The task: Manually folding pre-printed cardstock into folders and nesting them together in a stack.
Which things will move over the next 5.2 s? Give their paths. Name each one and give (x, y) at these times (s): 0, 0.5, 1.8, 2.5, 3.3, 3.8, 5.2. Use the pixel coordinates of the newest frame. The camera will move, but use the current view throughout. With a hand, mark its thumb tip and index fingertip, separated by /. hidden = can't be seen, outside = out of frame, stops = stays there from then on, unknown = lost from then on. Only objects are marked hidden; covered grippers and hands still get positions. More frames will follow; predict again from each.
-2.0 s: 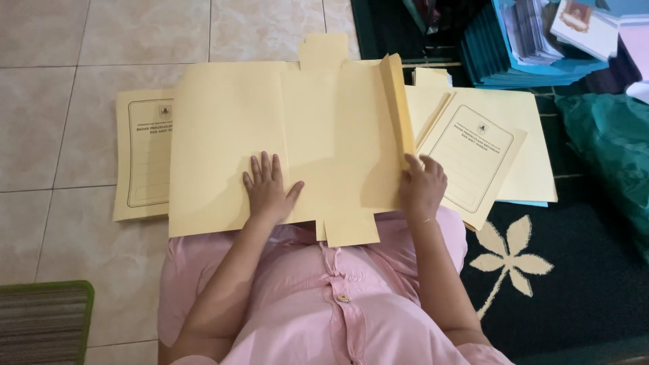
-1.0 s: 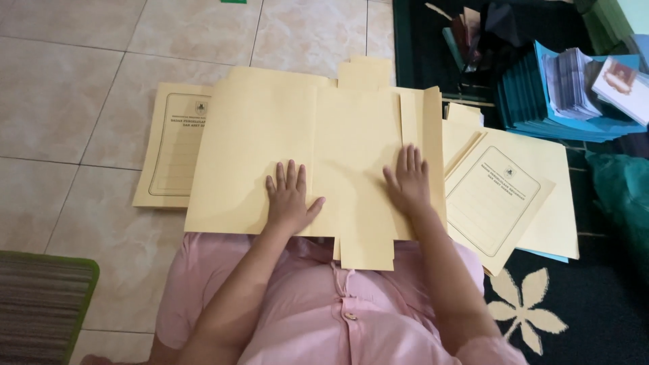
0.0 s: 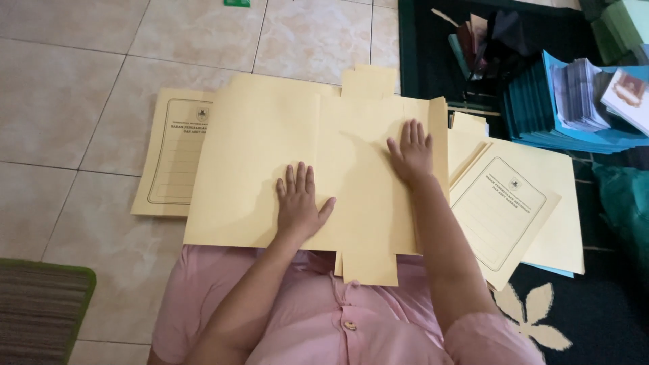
yellow printed cardstock folder: (314, 170) (315, 172) (317, 165) (315, 161) (315, 157) stops
left hand: (332, 198)/(309, 171) (333, 200)/(310, 173) (343, 257)/(348, 195) (344, 230)/(345, 189) (334, 199)/(326, 169) stops
right hand: (387, 140)/(407, 126) (394, 206)/(408, 186) (397, 209)/(412, 189) (401, 201)/(410, 184) (347, 208)/(359, 186) (345, 158)/(359, 137) (348, 100)/(369, 86)

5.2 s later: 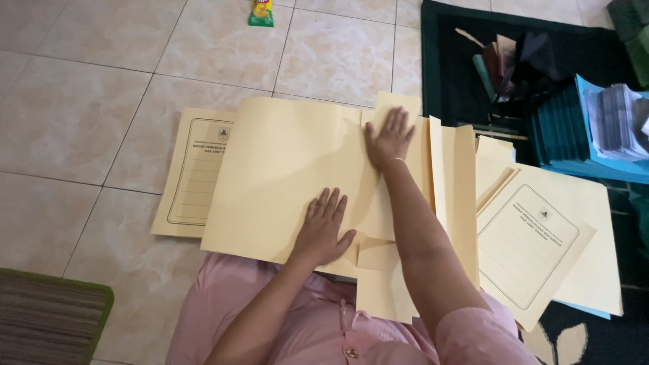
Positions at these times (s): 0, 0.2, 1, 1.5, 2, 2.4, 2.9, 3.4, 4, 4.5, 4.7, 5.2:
yellow printed cardstock folder: (330, 180) (329, 181) (335, 187) (336, 187) (339, 185) (398, 179) (392, 197) (386, 207) stops
left hand: (355, 232)/(344, 200) (354, 231)/(344, 199) (304, 207)/(262, 184) (293, 209)/(233, 192) (300, 196)/(247, 170) (355, 202)/(350, 189) (360, 255)/(352, 222) (372, 228)/(353, 194) (375, 234)/(351, 198) stops
right hand: (367, 126)/(387, 111) (360, 134)/(374, 115) (391, 243)/(437, 204) (394, 238)/(431, 210) (395, 236)/(432, 209) (399, 237)/(423, 210) (440, 249)/(444, 225) (400, 252)/(420, 227) (394, 159)/(416, 143) (402, 251)/(412, 226) (400, 185)/(410, 165) (405, 248)/(417, 223)

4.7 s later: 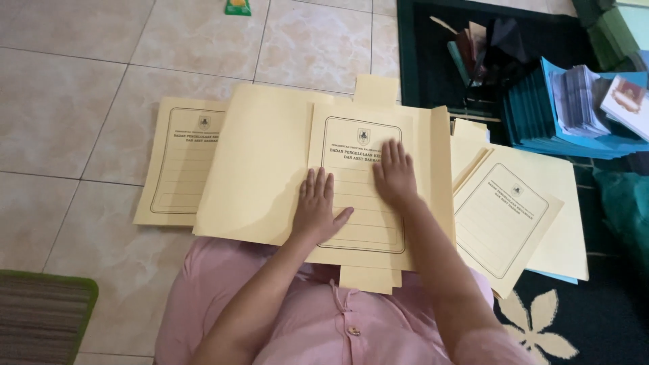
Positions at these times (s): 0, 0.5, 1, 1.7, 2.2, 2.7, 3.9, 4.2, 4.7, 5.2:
left hand: (352, 208)/(330, 177) (353, 209)/(331, 178) (353, 207)/(330, 176) (353, 207)/(331, 176) (352, 206)/(330, 174) (352, 148)/(324, 123) (353, 186)/(333, 158) (350, 216)/(329, 186) (354, 169)/(334, 142) (347, 219)/(327, 188)
right hand: (376, 164)/(386, 145) (382, 222)/(393, 198) (377, 140)/(389, 123) (382, 167)/(392, 150) (377, 195)/(390, 175) (378, 203)/(391, 183) (378, 202)/(390, 181) (378, 201)/(390, 181) (378, 202)/(390, 182) (376, 194)/(391, 175)

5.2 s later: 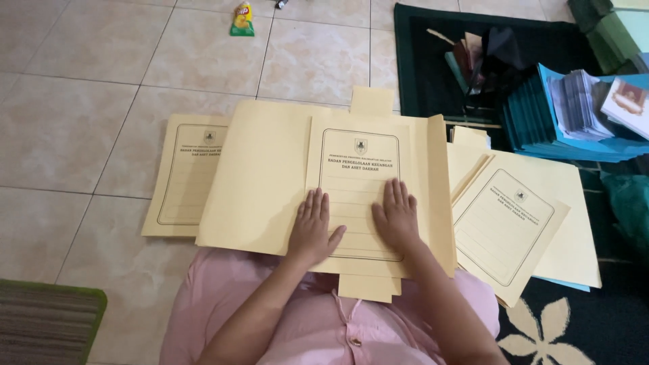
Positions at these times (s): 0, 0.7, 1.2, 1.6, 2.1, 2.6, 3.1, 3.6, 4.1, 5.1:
left hand: (344, 226)/(324, 196) (343, 223)/(324, 194) (343, 223)/(324, 194) (343, 224)/(324, 194) (343, 223)/(324, 193) (344, 206)/(324, 179) (345, 174)/(329, 149) (347, 174)/(329, 149) (350, 221)/(332, 192) (350, 229)/(332, 199)
right hand: (374, 201)/(388, 182) (375, 235)/(393, 211) (375, 157)/(394, 142) (373, 231)/(392, 207) (372, 160)/(390, 144) (370, 221)/(389, 199) (369, 220)/(388, 198) (369, 219)/(388, 198) (370, 219)/(389, 198) (376, 233)/(391, 208)

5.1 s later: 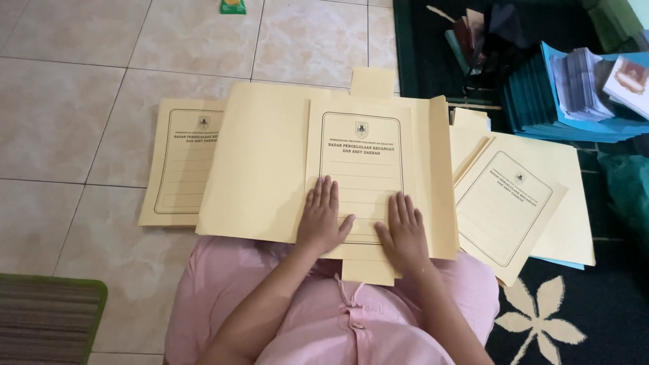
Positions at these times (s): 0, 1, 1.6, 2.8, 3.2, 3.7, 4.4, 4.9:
yellow printed cardstock folder: (361, 178) (361, 176) (358, 177) (361, 180) (360, 183) (358, 194) (458, 203) (527, 190)
left hand: (352, 216)/(334, 185) (354, 213)/(334, 182) (354, 161)/(332, 134) (339, 215)/(314, 184) (324, 198)/(301, 174) (315, 203)/(300, 185) (396, 197)/(382, 169) (485, 199)/(457, 176)
right hand: (378, 220)/(392, 194) (382, 204)/(390, 181) (380, 204)/(388, 182) (378, 205)/(398, 181) (376, 206)/(396, 183) (408, 199)/(421, 185) (492, 252)/(497, 245) (526, 242)/(536, 240)

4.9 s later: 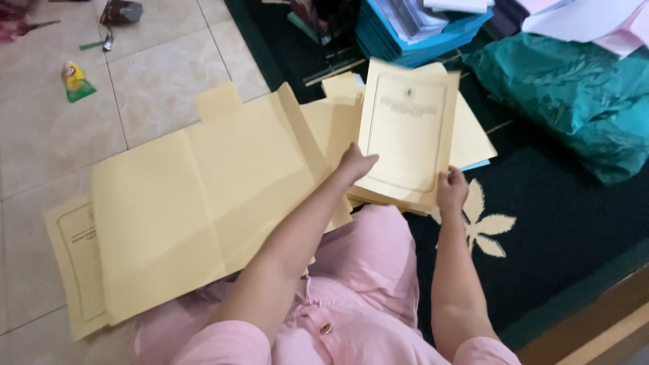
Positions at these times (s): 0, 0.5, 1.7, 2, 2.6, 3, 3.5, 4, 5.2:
yellow printed cardstock folder: (408, 132) (397, 146) (376, 163) stops
yellow printed cardstock folder: (208, 203) (208, 203) (220, 196) (227, 195) (230, 204) (232, 203) (226, 204) (229, 206) (226, 209)
left hand: (381, 156)/(355, 145) (359, 170)/(345, 146) (233, 228)/(202, 219) (235, 229)/(206, 219) (236, 239)/(208, 227) (235, 241)/(205, 226) (233, 238)/(204, 228) (230, 236)/(202, 228) (233, 233)/(208, 215)
right hand: (441, 173)/(449, 167) (418, 174)/(430, 165) (286, 193)/(305, 166) (265, 151)/(286, 128) (286, 206)/(303, 177) (261, 138)/(284, 116) (285, 217)/(305, 187) (262, 168)/(282, 143) (293, 218)/(311, 190)

